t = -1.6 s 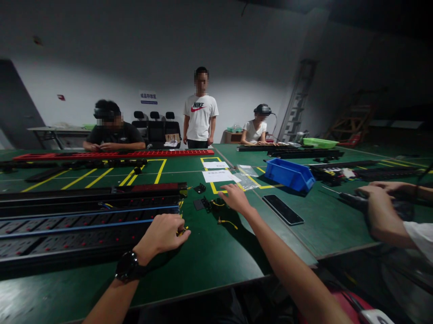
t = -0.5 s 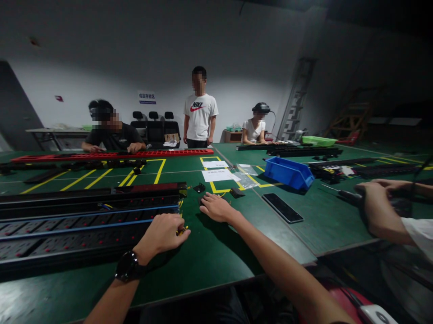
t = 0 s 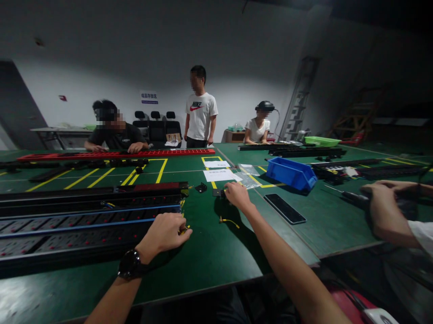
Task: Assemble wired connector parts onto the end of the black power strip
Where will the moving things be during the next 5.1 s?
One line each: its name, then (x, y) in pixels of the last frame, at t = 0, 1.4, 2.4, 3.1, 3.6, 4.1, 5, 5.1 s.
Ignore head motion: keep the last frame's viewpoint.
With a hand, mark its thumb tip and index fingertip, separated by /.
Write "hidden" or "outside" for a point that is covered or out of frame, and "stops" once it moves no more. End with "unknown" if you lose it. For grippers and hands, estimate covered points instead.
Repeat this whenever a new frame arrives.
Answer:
black wired connector module: (224, 195) (226, 196) (226, 196) (226, 196) (225, 193) (224, 191) (213, 208) (212, 209)
short yellow-green wire: (230, 221) (230, 221) (237, 195) (237, 195) hidden hidden hidden hidden
right hand: (227, 191)/(224, 189) (234, 204)/(232, 204) (238, 200)/(236, 200) (239, 194)/(237, 193) (227, 194)/(227, 195) (225, 188)/(227, 191) (218, 205)/(212, 196) (219, 205)/(212, 197)

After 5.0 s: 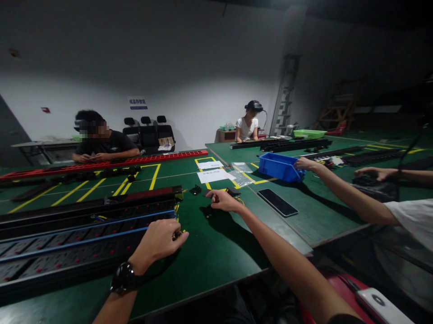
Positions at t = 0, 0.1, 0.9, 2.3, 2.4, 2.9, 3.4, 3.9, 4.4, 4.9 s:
black wired connector module: (208, 210) (208, 211) (209, 212) (198, 221) stops
right hand: (214, 206)/(207, 198) (214, 206)/(207, 199) (211, 219)/(212, 215) (201, 224)/(202, 222) stops

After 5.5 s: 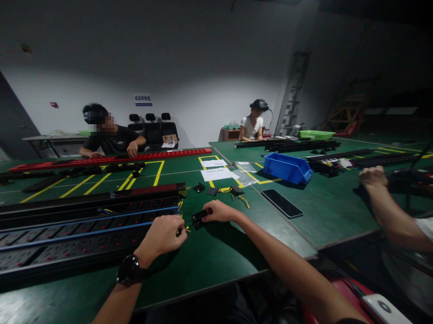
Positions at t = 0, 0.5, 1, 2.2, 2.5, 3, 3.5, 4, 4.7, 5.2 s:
black wired connector module: (200, 218) (200, 217) (200, 218) (199, 218) (199, 218) (200, 218) (200, 221) (192, 230) (188, 226) (187, 226)
right hand: (204, 221)/(207, 217) (204, 221)/(207, 217) (204, 221)/(207, 218) (204, 221)/(206, 218) (204, 221)/(206, 218) (204, 221)/(206, 218) (204, 221)/(205, 220) (194, 234)/(194, 230) (188, 230)/(191, 227) (189, 230)/(193, 228)

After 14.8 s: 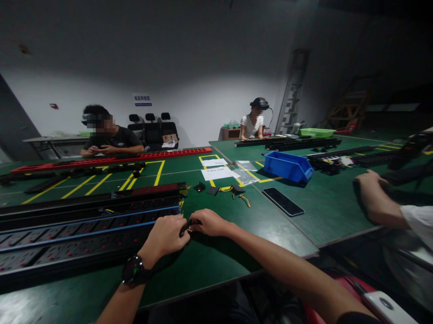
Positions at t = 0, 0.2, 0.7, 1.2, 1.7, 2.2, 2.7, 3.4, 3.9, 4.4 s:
black wired connector module: (188, 224) (188, 224) (188, 225) (188, 225) (188, 225) (189, 225) (189, 224) (188, 225) (189, 223) (188, 234)
left hand: (184, 230)/(181, 235) (184, 231)/(181, 234) (185, 231)/(181, 235) (185, 231)/(181, 235) (185, 231)/(181, 235) (185, 231)/(181, 234) (185, 231)/(181, 235) (185, 232)/(181, 235) (190, 228)/(181, 234) (184, 208)/(176, 218)
right hand: (190, 230)/(193, 227) (190, 229)/(193, 227) (190, 230)/(193, 227) (190, 229)/(193, 227) (190, 230)/(194, 227) (190, 230)/(194, 227) (190, 230)/(193, 227) (190, 230)/(193, 227) (193, 228)/(190, 223) (241, 184)/(240, 182)

